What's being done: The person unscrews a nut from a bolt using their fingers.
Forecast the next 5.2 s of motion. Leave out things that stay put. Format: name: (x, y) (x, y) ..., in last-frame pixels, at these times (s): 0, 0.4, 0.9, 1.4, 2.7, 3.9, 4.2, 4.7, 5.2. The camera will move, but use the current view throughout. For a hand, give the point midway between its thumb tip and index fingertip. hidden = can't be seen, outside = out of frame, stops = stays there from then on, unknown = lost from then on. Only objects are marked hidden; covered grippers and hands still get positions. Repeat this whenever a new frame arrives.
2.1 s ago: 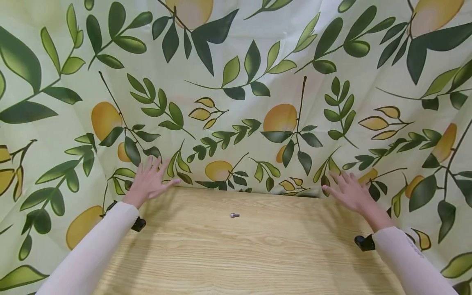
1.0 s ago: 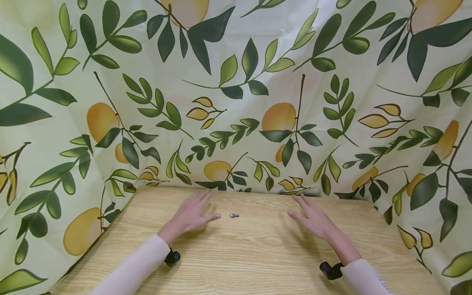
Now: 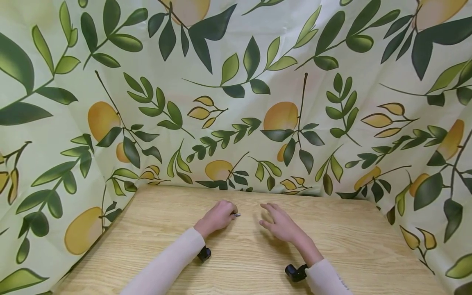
small silver bolt: (237, 215) (240, 214) (246, 214) (247, 217) stops
small silver nut: (236, 215) (237, 214) (243, 214) (245, 217) stops
left hand: (237, 219) (241, 216) (246, 217) (248, 220) stops
right hand: (264, 214) (260, 212) (256, 211) (251, 217) (250, 222) stops

